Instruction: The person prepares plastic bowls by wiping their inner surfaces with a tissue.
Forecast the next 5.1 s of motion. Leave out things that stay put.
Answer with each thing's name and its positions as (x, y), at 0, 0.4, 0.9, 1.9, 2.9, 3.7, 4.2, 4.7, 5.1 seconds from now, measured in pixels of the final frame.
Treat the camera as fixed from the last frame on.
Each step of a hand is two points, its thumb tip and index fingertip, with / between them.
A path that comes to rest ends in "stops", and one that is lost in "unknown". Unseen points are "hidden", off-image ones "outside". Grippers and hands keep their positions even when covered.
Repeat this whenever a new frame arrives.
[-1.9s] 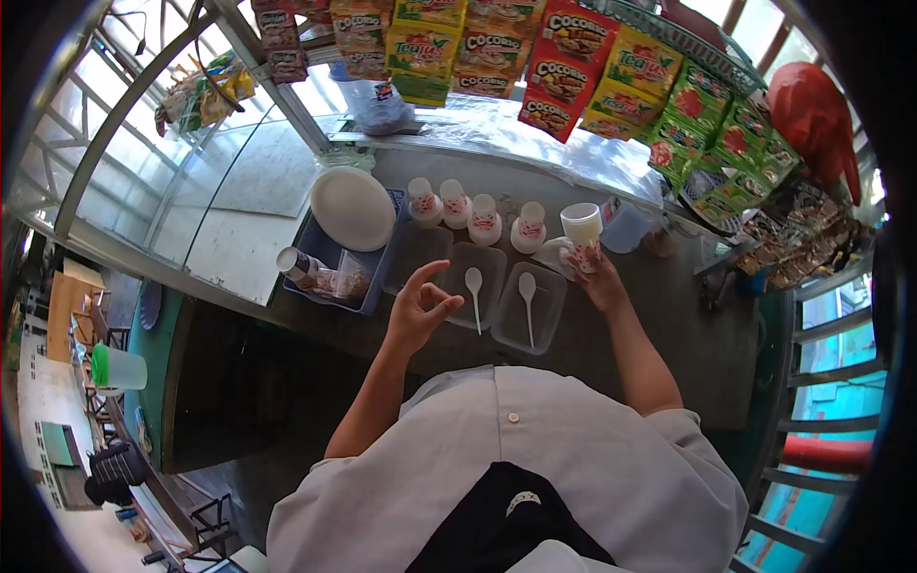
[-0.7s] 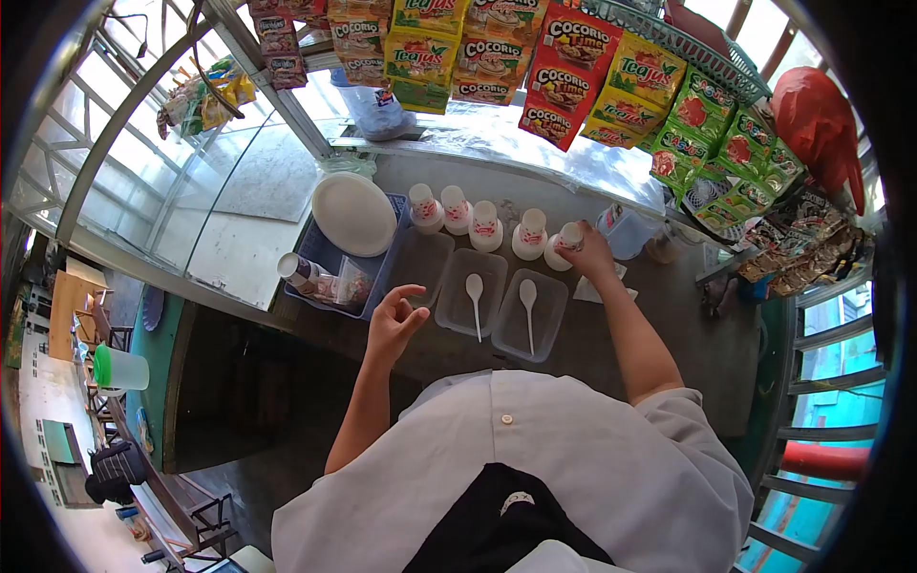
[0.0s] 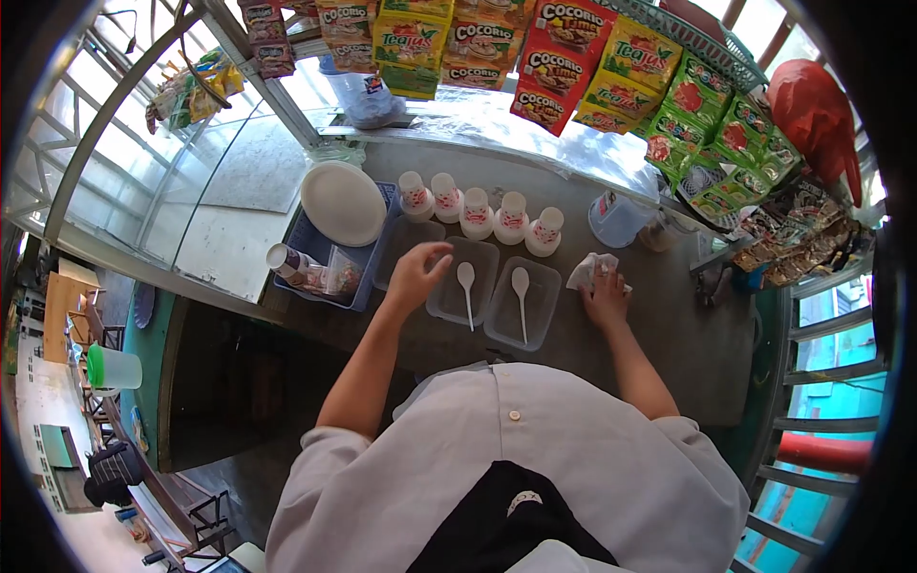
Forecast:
white tissue: (589, 272) (597, 275) (592, 272) (572, 273) (545, 280) stops
tall stack of paper coffee cups: (291, 264) (291, 264) (291, 264) (281, 262) (293, 241) (250, 262) (209, 291) (201, 295) (200, 288)
left hand: (447, 258)/(445, 248) (476, 235)/(475, 231) (477, 237)/(475, 227) (295, 260)/(257, 252) (301, 258)/(283, 228) (246, 265)/(271, 245) (214, 311)/(247, 271) (212, 312)/(247, 275) (205, 308)/(239, 269)
right hand: (585, 284)/(600, 264) (599, 279)/(601, 276) (588, 281)/(594, 270) (597, 272)/(602, 267) (545, 331)/(551, 322) (346, 313)/(364, 280) (246, 334)/(242, 271) (245, 343)/(225, 276) (236, 332)/(224, 273)

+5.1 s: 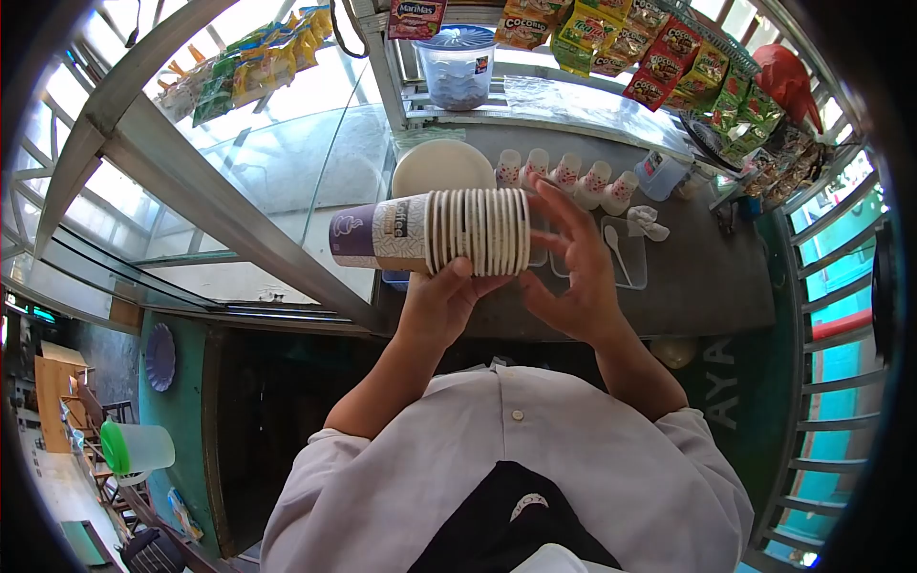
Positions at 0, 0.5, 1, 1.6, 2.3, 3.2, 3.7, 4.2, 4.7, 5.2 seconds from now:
tall stack of paper coffee cups: (446, 232) (433, 235) (421, 244) (437, 244) (450, 260) (452, 267) (454, 265) (451, 263) (459, 261) (511, 231)
left hand: (460, 257)/(473, 214) (452, 260)/(461, 217) (445, 270)/(444, 227) (462, 273)/(456, 230) (482, 291)/(467, 244) (492, 299)/(469, 253) (481, 297)/(465, 253) (477, 299)/(457, 256) (487, 300)/(465, 254) (454, 281)/(422, 238)
right hand: (522, 277)/(538, 191) (521, 275)/(527, 259) (500, 275)/(510, 251) (509, 278)/(537, 249) (516, 288)/(547, 264) (511, 297)/(548, 264) (506, 297)/(549, 260) (499, 291)/(539, 250) (504, 288)/(544, 249) (524, 269)/(586, 233)

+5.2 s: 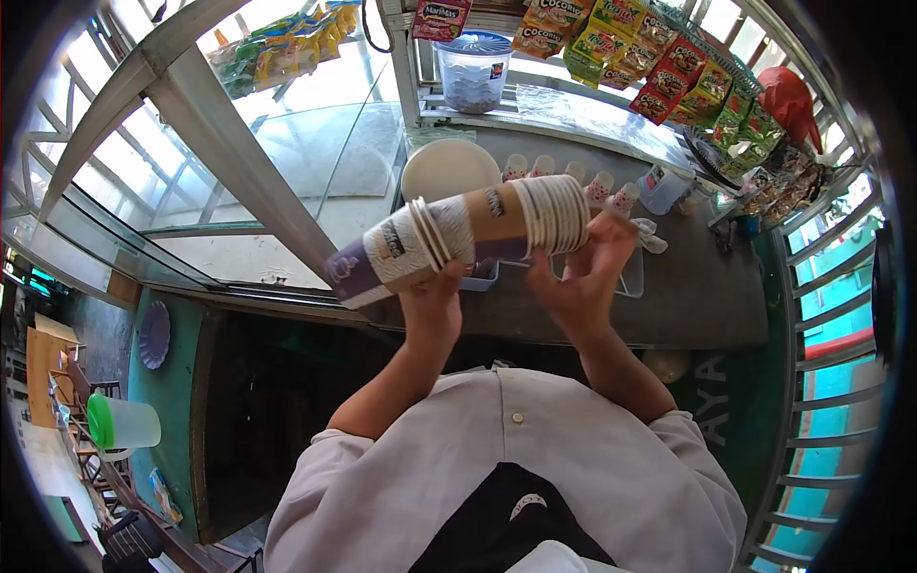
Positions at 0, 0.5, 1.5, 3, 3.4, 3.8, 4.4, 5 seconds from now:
tall stack of paper coffee cups: (519, 218) (514, 226) (507, 249) (465, 197) (463, 191) (446, 208) (431, 222) (411, 218)
short stack of paper coffee cups: (387, 255) (416, 246) (444, 285) (430, 281) (406, 279) (407, 300) (405, 296) (407, 262)
left hand: (463, 261)/(434, 221) (485, 275)/(468, 232) (472, 270)/(489, 229) (442, 283)/(454, 240) (370, 231)/(402, 239) (368, 265)/(419, 272) (363, 271)/(410, 273) (374, 267)/(405, 255)
right hand: (529, 256)/(589, 222) (505, 268)/(554, 221) (522, 299)/(531, 242) (458, 245)/(462, 185) (456, 223)/(473, 179) (444, 235)/(450, 199) (430, 239)/(433, 204) (435, 254)/(406, 224)

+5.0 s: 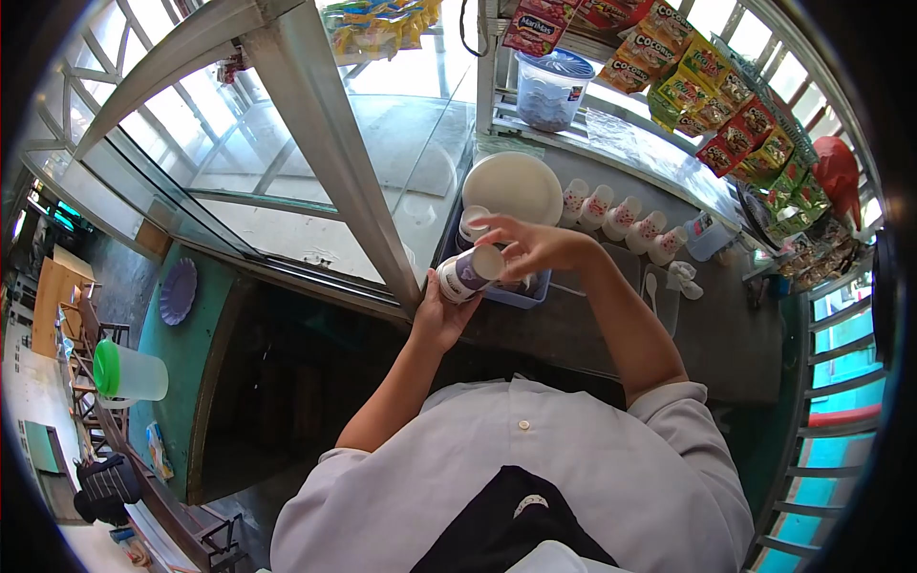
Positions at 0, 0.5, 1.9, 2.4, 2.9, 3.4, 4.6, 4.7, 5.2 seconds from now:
short stack of paper coffee cups: (468, 272) (545, 220) (511, 244) stops
clear pack with pink contents: (504, 270) (505, 270) (504, 271) (500, 270) (508, 258) (523, 254) (486, 269) stops
left hand: (429, 269)/(461, 262) (504, 288)/(499, 256) (495, 293)/(502, 270) (497, 280)/(493, 260) (479, 253)/(474, 241) (502, 277)/(496, 238) (481, 287)/(476, 273) (491, 290)/(483, 272) (508, 290)/(500, 271)
right hand: (503, 272)/(475, 234) (547, 214)/(552, 208) (529, 272)/(533, 240) (518, 275)/(519, 252) (524, 273)/(529, 239) (540, 274)/(538, 244) (520, 256)/(519, 235) (533, 253)/(537, 233) (553, 256)/(552, 231)

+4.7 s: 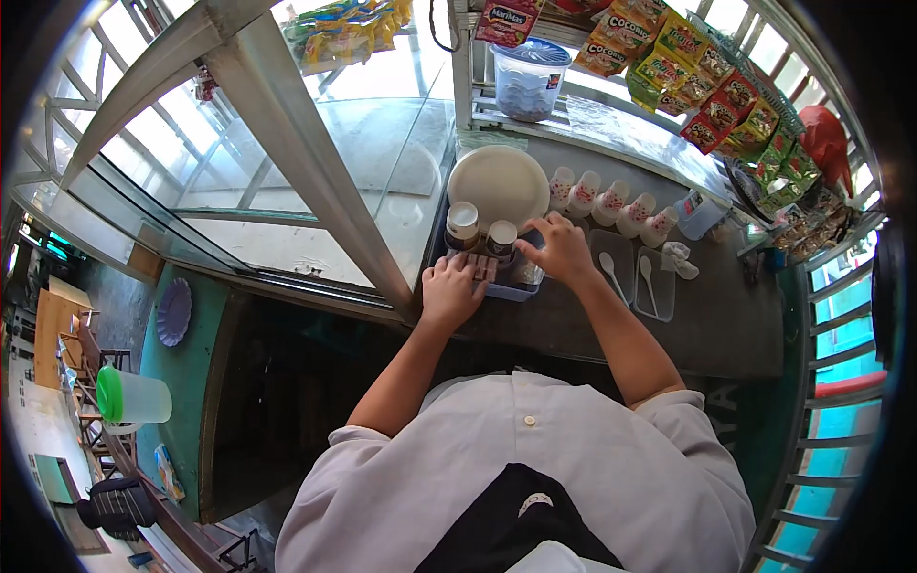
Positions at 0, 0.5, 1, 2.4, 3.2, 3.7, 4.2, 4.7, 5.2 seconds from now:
clear pack with pink contents: (476, 266) (473, 264) (471, 266) (699, 237) stops
small clear plastic bag of items: (524, 268) (532, 256) (513, 263) (506, 282) stops
left hand: (483, 285)/(474, 268) (500, 285)/(491, 266) (488, 293)/(479, 268) (604, 308)/(610, 293) (599, 314)/(603, 300) (609, 278)/(614, 273) (521, 169)/(526, 152) (503, 145)/(494, 132) (514, 148)/(502, 143)
right hand: (522, 245)/(524, 225) (543, 246)/(540, 222) (522, 252)/(504, 233) (662, 307)/(673, 285) (672, 297)/(671, 269) (673, 287)/(677, 260) (681, 280)/(685, 254) (687, 278)/(691, 254) (692, 284)/(694, 265)

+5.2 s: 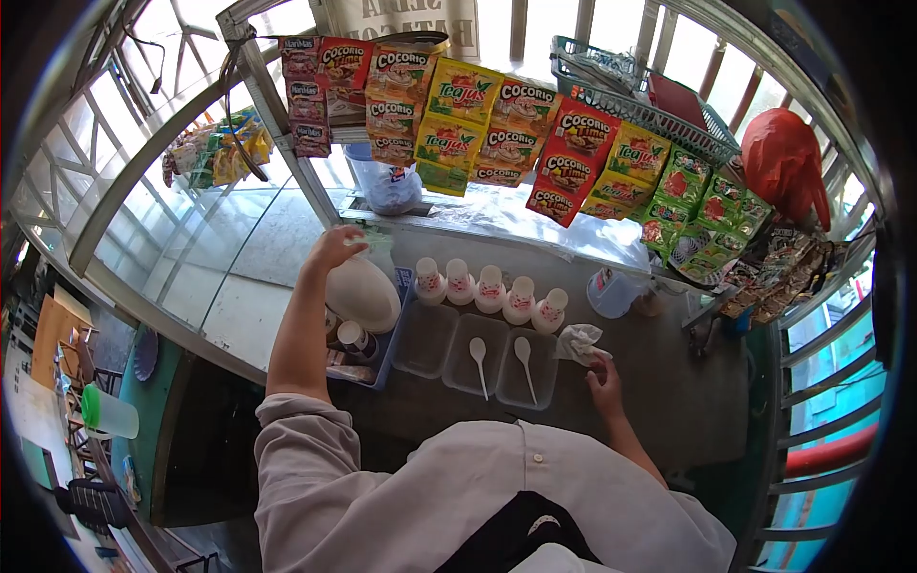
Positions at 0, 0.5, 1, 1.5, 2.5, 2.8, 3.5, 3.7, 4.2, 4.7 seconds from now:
white tissue: (580, 344) (575, 347) (614, 372) hidden hidden hidden hidden hidden hidden hidden
stack of white disposable plates: (361, 292) (365, 258) (537, 291) (503, 305) (490, 297) (489, 298) (501, 307) (509, 314) (523, 317) (521, 314)
left hand: (363, 248)/(358, 243) (349, 230)/(359, 223) (504, 307)/(494, 286) (533, 365)/(502, 288) (524, 369)/(498, 295) (526, 370)/(499, 299) (528, 377)/(518, 311) (530, 384)/(521, 315) (538, 392)/(533, 319) (539, 391)/(532, 318)
right hand: (590, 375)/(595, 353) (586, 344)/(590, 322) (545, 316)/(547, 295) (524, 340)/(512, 318) (521, 348)/(502, 336) (521, 348)/(503, 336) (530, 345)/(536, 328) (531, 356)/(538, 347) (546, 365)/(554, 348) (548, 364)/(556, 348)

